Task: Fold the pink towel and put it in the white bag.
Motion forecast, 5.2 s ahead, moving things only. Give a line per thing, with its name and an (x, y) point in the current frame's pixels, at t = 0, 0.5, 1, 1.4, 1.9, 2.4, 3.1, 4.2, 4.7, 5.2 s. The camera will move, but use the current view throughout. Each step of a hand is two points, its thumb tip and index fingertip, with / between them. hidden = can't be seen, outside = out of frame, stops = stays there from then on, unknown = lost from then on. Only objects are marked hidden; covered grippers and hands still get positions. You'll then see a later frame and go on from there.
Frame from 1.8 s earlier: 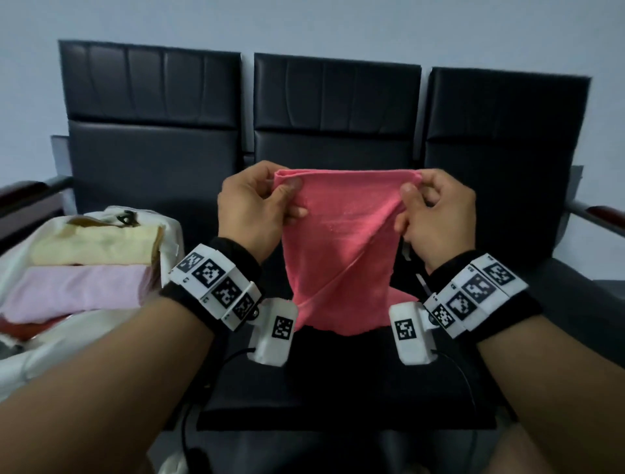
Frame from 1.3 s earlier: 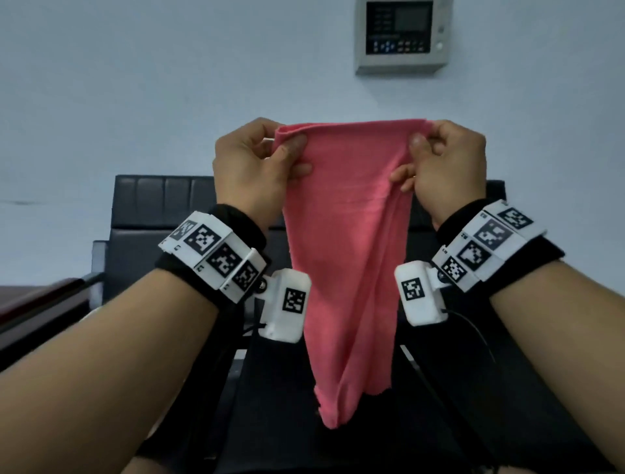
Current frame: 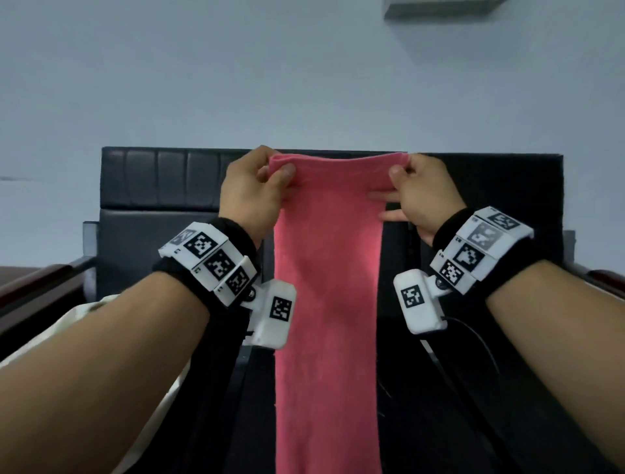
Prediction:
bright pink towel: (328, 308) (326, 299) (324, 295) (331, 340) (329, 349) (330, 364) (334, 411) (331, 384) (333, 401) (334, 414)
left hand: (296, 165)/(292, 175) (301, 205)/(302, 208) (304, 230)/(303, 234) (311, 344)/(310, 342) (311, 394)/(306, 387) (309, 414)/(294, 392) (296, 388)/(304, 385) (303, 316)/(303, 314) (306, 414)/(309, 411) (299, 456)/(303, 454)
right hand: (393, 167)/(380, 169) (357, 206)/(351, 208) (353, 224)/(348, 227) (363, 336)/(358, 334) (368, 381)/(365, 383) (359, 415)/(367, 407) (379, 394)/(371, 402) (357, 318)/(360, 316) (379, 423)/(377, 420) (387, 464)/(385, 463)

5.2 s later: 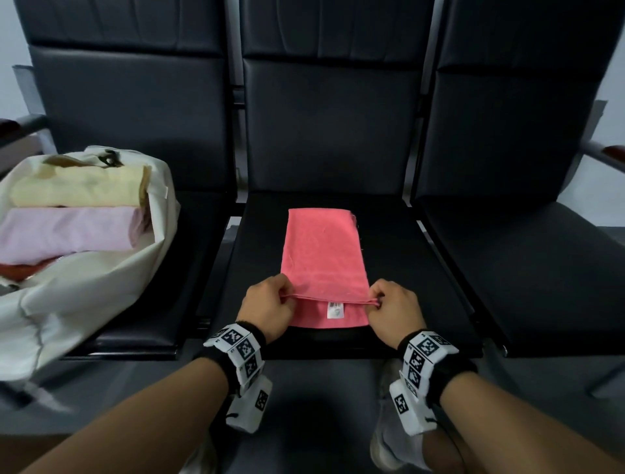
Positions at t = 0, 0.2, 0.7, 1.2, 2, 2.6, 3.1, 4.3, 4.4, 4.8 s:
bright pink towel: (325, 267) (325, 270) (323, 273) (323, 284) (320, 260) (321, 241) (317, 244) (319, 237) (319, 236) (334, 250)
left hand: (290, 299)/(294, 298) (287, 308)/(287, 309) (295, 336)/(293, 304) (291, 322)/(298, 318) (293, 231)/(290, 236) (294, 207)/(293, 211) (301, 232)/(292, 213) (306, 252)/(308, 250) (308, 247)/(309, 245) (308, 252)/(311, 243)
right hand: (372, 307)/(371, 305) (371, 316)/(373, 315) (364, 342)/(351, 319) (362, 337)/(361, 337) (355, 248)/(351, 248) (351, 221)/(349, 218) (321, 264)/(321, 253) (328, 274)/(325, 254) (334, 259)/(334, 251) (344, 243)/(348, 246)

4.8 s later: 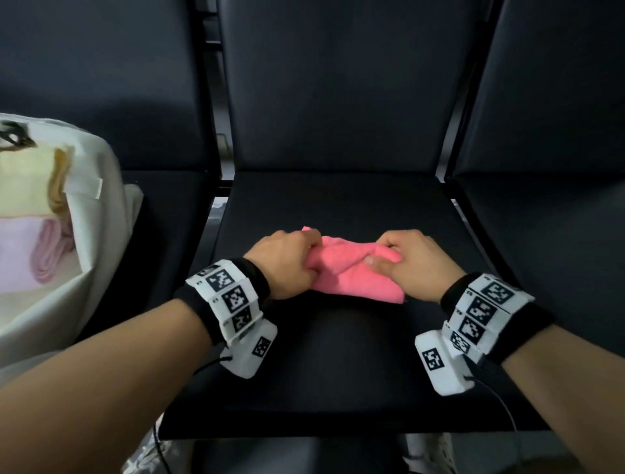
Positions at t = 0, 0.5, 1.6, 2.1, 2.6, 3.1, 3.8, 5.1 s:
bright pink towel: (352, 268) (353, 283) (354, 281) (349, 282) (350, 281) (328, 276) (71, 323) outside
left hand: (314, 271)/(320, 256) (319, 265)/(312, 255) (327, 292)/(333, 262) (336, 300)/(338, 269) (327, 282)/(331, 274) (324, 278)/(314, 267) (76, 306)/(65, 280) outside
right hand: (366, 258)/(372, 261) (381, 260)/(392, 258) (368, 310)/(363, 266) (368, 290)/(362, 274) (367, 289)/(362, 269) (345, 275)/(341, 262) (82, 341)/(95, 289) outside

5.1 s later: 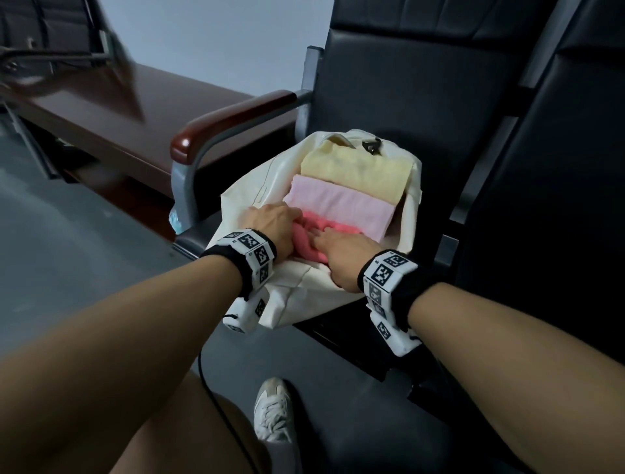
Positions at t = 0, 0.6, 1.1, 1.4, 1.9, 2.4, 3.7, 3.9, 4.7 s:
bright pink towel: (314, 235) (307, 228) (296, 229) (294, 227) (292, 215) (285, 205) (311, 232) stops
left hand: (294, 236)/(301, 229) (308, 242)/(287, 248) (328, 273)/(321, 271) (325, 292)/(312, 252) (326, 306)/(315, 260) (315, 298)/(326, 249) (292, 262)/(271, 252) (295, 261)/(272, 246) (300, 223)/(275, 233)
right hand: (324, 265)/(305, 233) (340, 254)/(333, 228) (329, 263)/(318, 221) (324, 249)/(316, 211) (322, 238)/(317, 213) (314, 210)/(311, 204) (291, 259)/(301, 261) (297, 259)/(326, 260) (341, 210)/(367, 233)

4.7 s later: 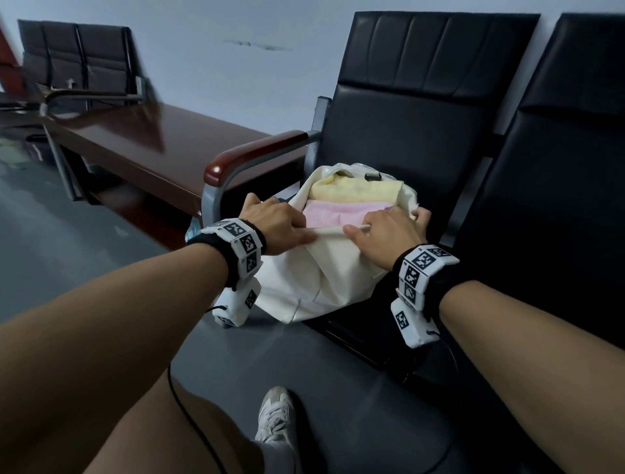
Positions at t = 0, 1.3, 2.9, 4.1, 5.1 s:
white zippered bag: (334, 244) (336, 211) (342, 176) (333, 188) (334, 185)
pale yellow towel: (355, 191) (369, 178) (362, 181) (339, 186) (325, 181)
left hand: (316, 230)/(295, 239) (355, 188)/(358, 185) (372, 153)/(367, 157) (402, 195)/(401, 198) (376, 169)/(380, 170)
right hand: (349, 220)/(368, 240) (383, 168)/(382, 175) (377, 172)/(378, 182) (404, 175)/(404, 182) (377, 152)/(380, 159)

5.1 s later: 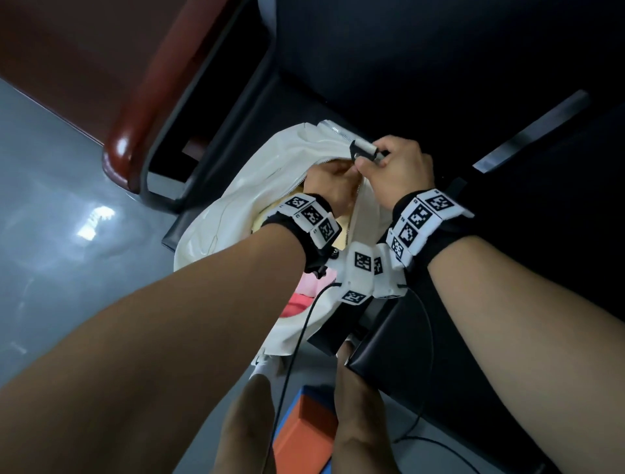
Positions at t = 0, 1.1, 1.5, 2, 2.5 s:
white zippered bag: (283, 230) (273, 235) (268, 240) (275, 244) (260, 251)
left hand: (356, 169)/(360, 174) (294, 225)/(298, 236) (285, 236)/(288, 243) (234, 302)/(218, 309) (174, 339)/(177, 343)
right hand: (356, 155)/(365, 149) (319, 231)/(297, 217) (305, 223)/(297, 220) (340, 202)/(321, 201) (330, 204)/(316, 202)

